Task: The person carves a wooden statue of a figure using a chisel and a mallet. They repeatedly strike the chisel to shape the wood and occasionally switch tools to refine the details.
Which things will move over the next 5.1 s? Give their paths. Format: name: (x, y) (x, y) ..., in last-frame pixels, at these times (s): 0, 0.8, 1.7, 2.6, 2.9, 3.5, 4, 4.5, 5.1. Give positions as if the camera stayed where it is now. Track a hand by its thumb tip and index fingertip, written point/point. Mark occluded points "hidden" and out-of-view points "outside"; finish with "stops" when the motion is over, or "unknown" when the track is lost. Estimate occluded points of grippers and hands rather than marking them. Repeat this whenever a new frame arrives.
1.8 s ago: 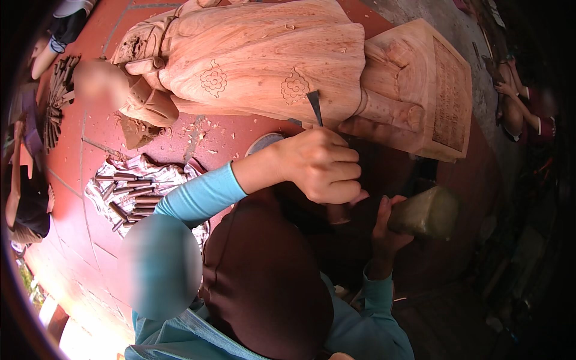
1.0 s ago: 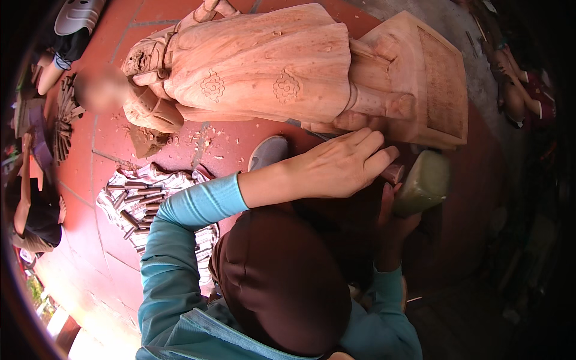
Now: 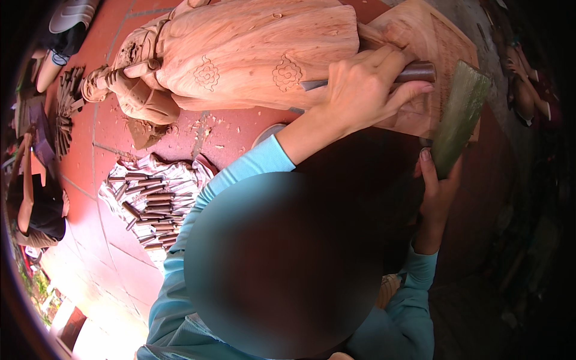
green wooden mallet: (447, 148) (433, 147) (405, 168) (420, 174) (411, 158) (443, 147) (446, 141) (437, 151) (429, 160)
flat chisel with dark wooden handle: (371, 77) (367, 84) (355, 107) (260, 88) (338, 120) (362, 73) (359, 73) (359, 91) (358, 101)
left hand: (425, 92)/(406, 63) (414, 99)/(398, 73) (385, 131)/(390, 113) (294, 84)/(270, 76) (394, 138)/(389, 106) (415, 80)/(394, 59) (409, 79)/(396, 50) (410, 108)/(400, 77) (402, 129)/(395, 97)
right hand: (423, 150)/(437, 133) (411, 149)/(435, 130) (377, 167)/(398, 155) (392, 171)/(409, 161) (389, 158)/(412, 140) (417, 146)/(438, 125) (422, 139)/(447, 115) (415, 147)/(440, 132) (400, 159)/(419, 146)

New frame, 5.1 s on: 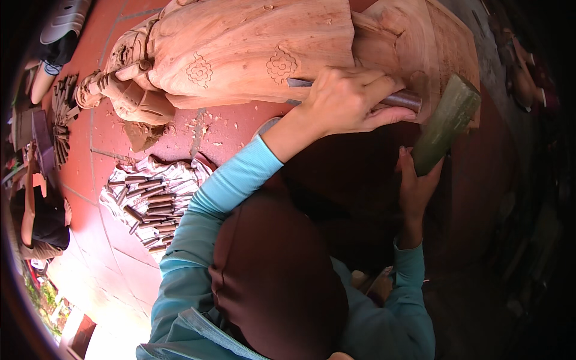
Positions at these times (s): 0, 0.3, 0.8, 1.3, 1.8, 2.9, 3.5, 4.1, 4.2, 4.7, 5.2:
green wooden mallet: (430, 148) (421, 153) (402, 160) (411, 169) (394, 173) (447, 129) (457, 130) (455, 121) (461, 124) (455, 129) (440, 132)
flat chisel with dark wooden handle: (356, 92) (355, 94) (348, 103) (340, 143) (273, 141) (352, 74) (355, 80) (337, 62) (339, 62) (346, 71) (347, 81)
left hand: (402, 118)/(394, 85) (401, 120)/(388, 92) (392, 131)/(380, 105) (378, 177)/(389, 149) (293, 140)/(303, 127) (403, 81)/(392, 47) (414, 94)/(404, 57) (386, 59)/(365, 27) (386, 60)/(367, 28) (397, 75)/(383, 43) (399, 89)/(388, 62)
right hand: (401, 149)/(419, 135) (393, 153)/(413, 139) (374, 161)/(388, 152) (375, 172)/(398, 158) (366, 176)/(382, 166) (430, 128)/(462, 103) (432, 128)/(467, 102) (434, 121)/(465, 88) (435, 122)/(467, 89) (425, 128)/(453, 97) (415, 134)/(437, 108)

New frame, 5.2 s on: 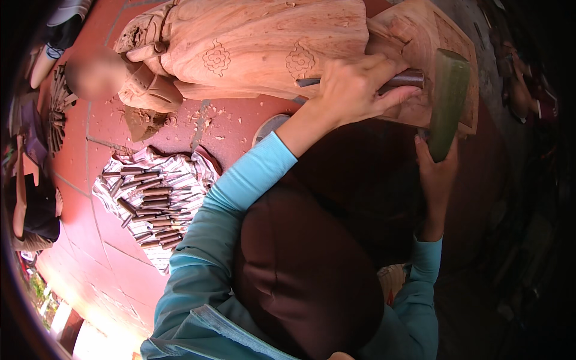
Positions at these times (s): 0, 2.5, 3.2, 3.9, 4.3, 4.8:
green wooden mallet: (443, 135) hidden (399, 179) (400, 203) (387, 204) (377, 215)
narrow chisel with dark wooden handle: hidden hidden (244, 112) (279, 125) (311, 147) (265, 133)
left hand: (410, 91)/(402, 66) (174, 193)/(177, 195) (282, 89)/(256, 88) (296, 90)/(287, 84) (312, 125)/(311, 121) (290, 97)/(270, 98)

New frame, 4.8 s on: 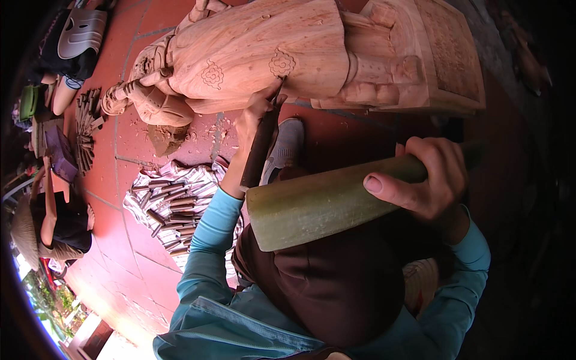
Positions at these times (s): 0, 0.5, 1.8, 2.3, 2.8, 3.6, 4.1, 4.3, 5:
green wooden mallet: (364, 193) (359, 207) (361, 203) (358, 207) (357, 215) (367, 186) (403, 164) (411, 162) (416, 165)
narrow chisel with dark wooden handle: (265, 133) (275, 134) (267, 131) (267, 132) (288, 133) (300, 156) (262, 127) (304, 125) (335, 112)
left hand: (285, 99)/(264, 102) (285, 100)/(280, 96) (283, 94)/(277, 104) (279, 94)/(270, 110) (290, 96)/(287, 102) (315, 132)/(312, 127) (277, 124)/(276, 115) (285, 119)/(298, 109) (309, 110)/(322, 102)
right hand: (404, 158)/(365, 175) (400, 158)/(353, 194) (406, 160)/(363, 187) (402, 164)/(359, 190) (401, 157)/(355, 193) (399, 155)/(365, 175) (407, 169)/(419, 144) (405, 173)/(425, 143) (401, 177)/(427, 145)

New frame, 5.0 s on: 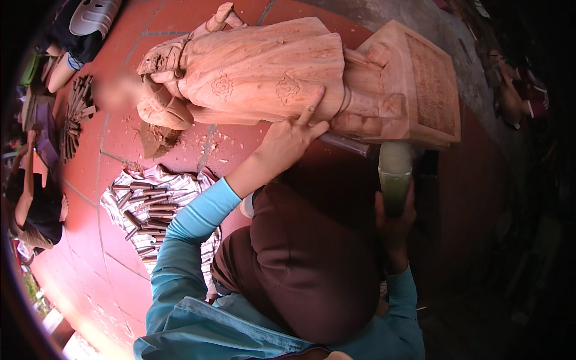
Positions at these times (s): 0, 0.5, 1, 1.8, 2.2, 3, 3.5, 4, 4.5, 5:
green wooden mallet: (394, 189) (398, 177) (397, 157) (380, 151) (384, 151) (406, 129) (415, 125) (406, 158) (412, 166) (430, 149)
narrow chisel with dark wooden handle: (326, 138) (163, 198) (171, 226) hidden hidden hidden hidden hidden hidden hidden
wide shiny-bladed chisel with wooden handle: hidden hidden hidden (179, 225) (164, 191) (337, 120) (354, 114) (347, 101) (354, 101) (357, 94)
left hand: (302, 133)/(316, 128) (175, 207)/(169, 208) (180, 223)/(175, 229) (192, 217)/(192, 219) (163, 189)/(161, 188) (375, 138)/(370, 121) (383, 138)/(379, 131) (397, 127)/(389, 103) (400, 117)/(387, 100) (405, 102)/(386, 94)
right hand: (379, 200)/(405, 171) (373, 191)/(386, 181) (363, 188)/(378, 176) (353, 181)/(372, 166) (354, 180)/(373, 164) (368, 157)/(380, 140) (383, 173)/(395, 160) (385, 162)/(392, 157) (390, 169)/(396, 166) (408, 160)/(420, 147)

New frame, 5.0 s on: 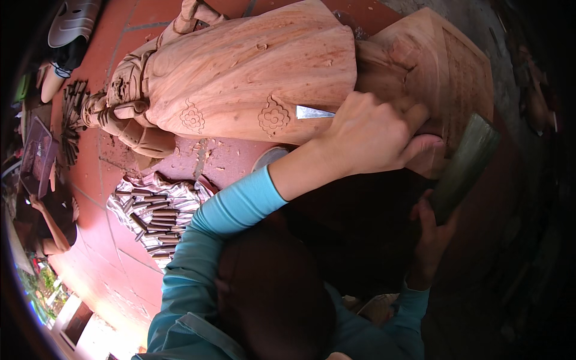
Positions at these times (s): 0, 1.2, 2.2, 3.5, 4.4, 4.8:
green wooden mallet: (450, 191) (448, 173) (459, 175) (458, 149) (459, 153) (462, 154)
wide shiny-bladed chisel with wooden handle: (369, 121) (366, 102) (364, 99) (278, 28) (359, 150) (347, 158)
left hand: (432, 145)/(409, 123) (429, 114)/(411, 89) (427, 105)/(415, 78) outside (402, 202)/(399, 163) (381, 220)/(378, 185)
right hand: (421, 201)/(439, 182) (434, 177)/(454, 153) (430, 184)/(442, 170) (443, 150)/(449, 134) (444, 152)/(448, 139) (444, 152)/(450, 140)

